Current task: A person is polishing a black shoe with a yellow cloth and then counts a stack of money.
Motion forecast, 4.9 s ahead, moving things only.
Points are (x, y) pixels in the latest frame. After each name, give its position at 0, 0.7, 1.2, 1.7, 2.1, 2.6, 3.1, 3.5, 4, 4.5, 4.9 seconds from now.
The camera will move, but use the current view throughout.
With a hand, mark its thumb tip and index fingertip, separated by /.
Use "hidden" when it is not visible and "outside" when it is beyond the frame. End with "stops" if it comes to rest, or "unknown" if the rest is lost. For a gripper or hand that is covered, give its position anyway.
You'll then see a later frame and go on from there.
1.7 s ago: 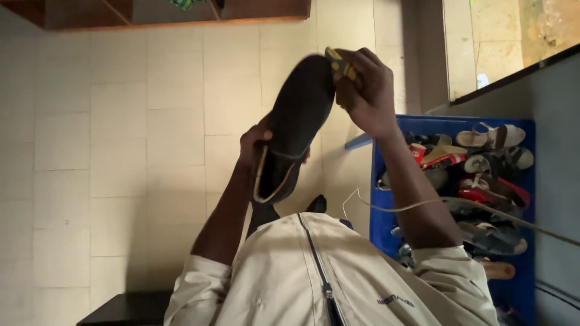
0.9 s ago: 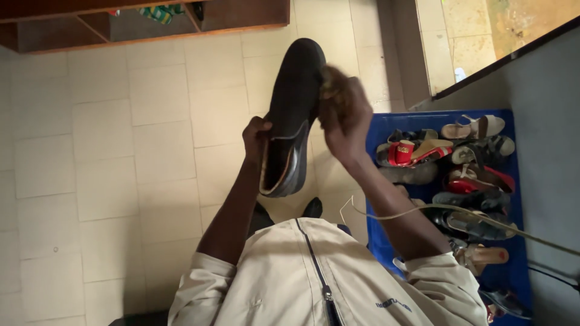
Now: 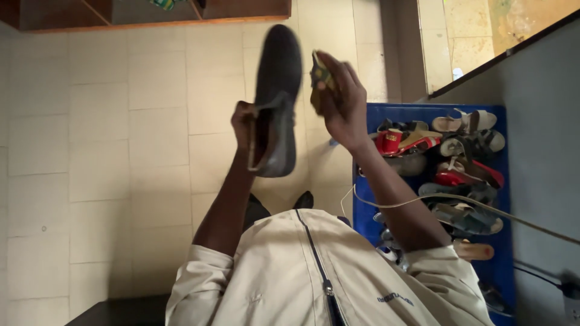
black slip-on shoe: (275, 101) (294, 87) (284, 103) (294, 106) (301, 113) (294, 108) (280, 98) (296, 104) (283, 100) (281, 103) (292, 112)
yellow patterned cloth: (321, 80) (314, 85) (294, 77) (337, 48) (305, 69) (328, 59) (302, 135) (303, 63) (310, 94) (305, 111) (318, 60)
left hand: (255, 105)/(271, 102) (307, 112)/(300, 83) (297, 125)/(293, 103) (295, 130)/(296, 110) (303, 134)/(301, 115) (292, 118)/(295, 107) (251, 93)/(258, 87) (274, 93)/(275, 106) (248, 89)/(275, 79) (256, 96)/(276, 92) (260, 98)/(284, 91)
right hand: (322, 87)/(318, 56) (341, 105)/(320, 73) (311, 97)/(303, 77) (344, 64)/(336, 47) (305, 105)/(292, 84) (336, 76)/(332, 47) (321, 130)/(295, 127) (319, 87)/(305, 56) (329, 106)/(310, 94) (318, 116)/(299, 103) (338, 73)/(318, 55)

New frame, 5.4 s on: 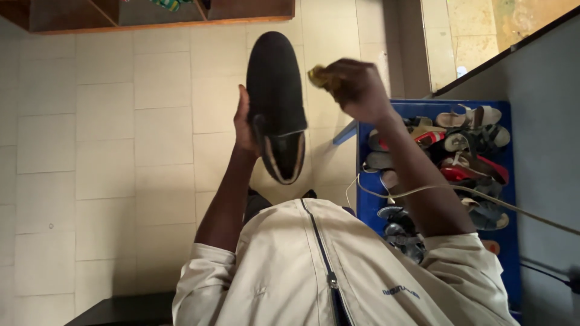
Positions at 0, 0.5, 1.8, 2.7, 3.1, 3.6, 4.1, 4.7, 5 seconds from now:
black slip-on shoe: (276, 105) (289, 116) (295, 104) (308, 109) (289, 100) (288, 109) (291, 104) (270, 102) (278, 104)
yellow patterned cloth: (321, 78) (309, 58) (338, 69) (339, 61) (289, 122) (303, 99) (298, 87) (320, 107) (301, 116)
left hand: (238, 86)/(279, 81) (254, 88)/(309, 101) (259, 87)/(288, 76) (290, 119)/(305, 98) (269, 104)/(294, 95) (276, 103)/(292, 89) (275, 82)/(287, 90) (257, 80)/(273, 82) (252, 86)/(275, 86)
right hand: (337, 87)/(319, 73) (329, 88)/(308, 50) (344, 88)/(331, 66) (341, 70)/(342, 44) (315, 136)/(292, 110) (326, 124)/(304, 98) (309, 114)/(299, 95) (337, 116)/(317, 102) (328, 126)/(300, 116)

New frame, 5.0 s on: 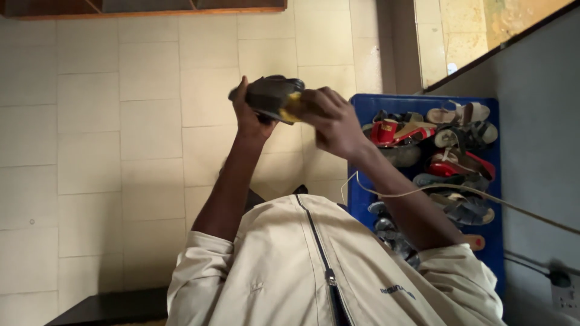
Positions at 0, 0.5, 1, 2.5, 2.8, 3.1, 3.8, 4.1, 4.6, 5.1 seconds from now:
black slip-on shoe: (268, 96) (272, 93) (278, 88) (263, 70) (285, 75) (290, 80) (302, 94) (292, 90) (288, 86) (293, 91)
yellow patterned cloth: (292, 108) (299, 111) (315, 97) (326, 109) (321, 61) (296, 72) (304, 58) (295, 116) (346, 56) (340, 52)
left hand: (242, 77)/(266, 77) (247, 83)/(271, 75) (250, 69)/(280, 66) (246, 71)/(276, 65) (263, 79)/(277, 78) (276, 80)/(282, 89) (281, 87)/(295, 76) (262, 83)/(292, 84) (271, 89)/(288, 82) (267, 86)/(285, 77)
right hand: (320, 119)/(291, 108) (314, 122)/(295, 105) (327, 111)/(317, 93) (343, 111)/(320, 111) (334, 76)/(322, 55) (324, 92)/(298, 70) (323, 86)/(300, 58) (317, 124)/(295, 122) (357, 68)/(352, 45) (347, 69)/(346, 46)

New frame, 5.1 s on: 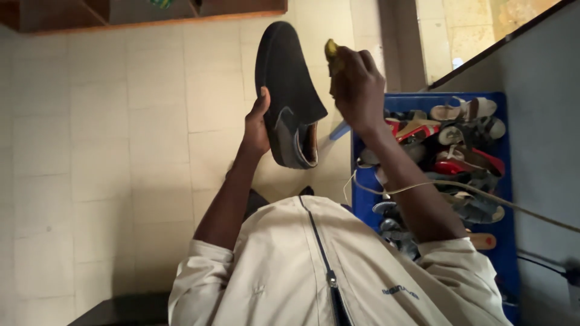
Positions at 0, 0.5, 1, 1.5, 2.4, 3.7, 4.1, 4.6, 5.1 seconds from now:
black slip-on shoe: (289, 94) (290, 103) (258, 95) (275, 107) (250, 108) (246, 100) (245, 84) (215, 79) (162, 62)
yellow patterned cloth: (333, 54) (327, 41) (300, 125) (295, 102) (295, 117) (285, 102) (258, 95) (239, 105) (149, 38)
left hand: (262, 91)/(281, 81) (265, 91)/(290, 83) (227, 83)/(269, 79) (246, 89)/(270, 81) (222, 95)/(244, 83) (209, 86)/(236, 74) (215, 84)/(226, 73) (190, 72)/(204, 71) (140, 65)/(153, 60)
right hand: (340, 71)/(338, 48) (343, 65)/(331, 34) (320, 126)/(299, 126) (310, 118)/(291, 95) (307, 130)/(289, 108) (305, 111)/(282, 98) (274, 109)/(261, 84) (258, 111)/(233, 106) (178, 47)/(145, 30)

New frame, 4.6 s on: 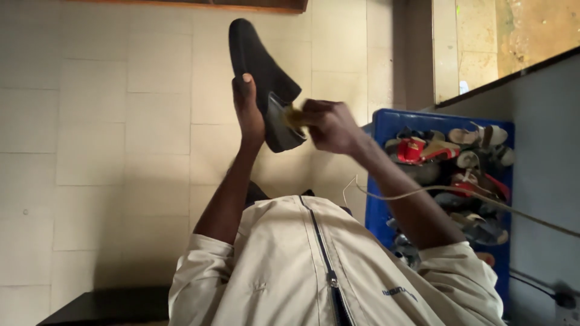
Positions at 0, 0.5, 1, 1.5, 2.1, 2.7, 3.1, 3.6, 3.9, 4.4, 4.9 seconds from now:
black slip-on shoe: (267, 85) (208, 60) (168, 60) (111, 16) outside outside outside outside outside outside outside
yellow patterned cloth: (296, 118) (211, 37) outside outside outside outside outside outside outside outside outside
left hand: (246, 76)/(254, 75) (187, 60)/(196, 55) (142, 48)/(162, 69) outside/(108, 3) outside outside outside outside outside outside outside
right hand: (314, 126)/(291, 119) (239, 50)/(211, 28) (141, 1)/outside outside outside outside outside outside outside outside outside

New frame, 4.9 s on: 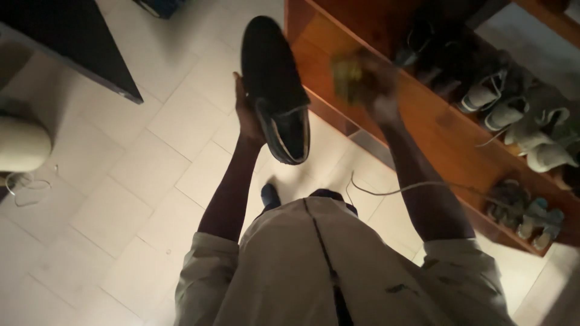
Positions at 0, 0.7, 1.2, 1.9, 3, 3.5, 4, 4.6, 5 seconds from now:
black slip-on shoe: (275, 89) (348, 67) (344, 39) (352, 37) (378, 29) (392, 15) (394, 9) (388, 24) (388, 24)
yellow patterned cloth: (346, 78) (400, 75) (374, 72) (370, 61) (383, 60) hidden hidden (388, 67) (379, 88)
left hand: (235, 76)/(276, 65) (315, 53)/(344, 51) (320, 21)/(342, 22) (340, 8)/(362, 22) (363, 44)/(357, 41) (368, 46)/(375, 33) (367, 48)/(375, 29) (364, 72)/(366, 71) (358, 93)/(359, 94)
right hand: (355, 83)/(355, 65) (402, 82)/(401, 58) (381, 86)/(378, 63) (373, 81)/(375, 58) (385, 51)/(384, 61) (388, 38)/(395, 47) (394, 32)/(401, 36) (381, 58)/(380, 70) (375, 80)/(375, 89)

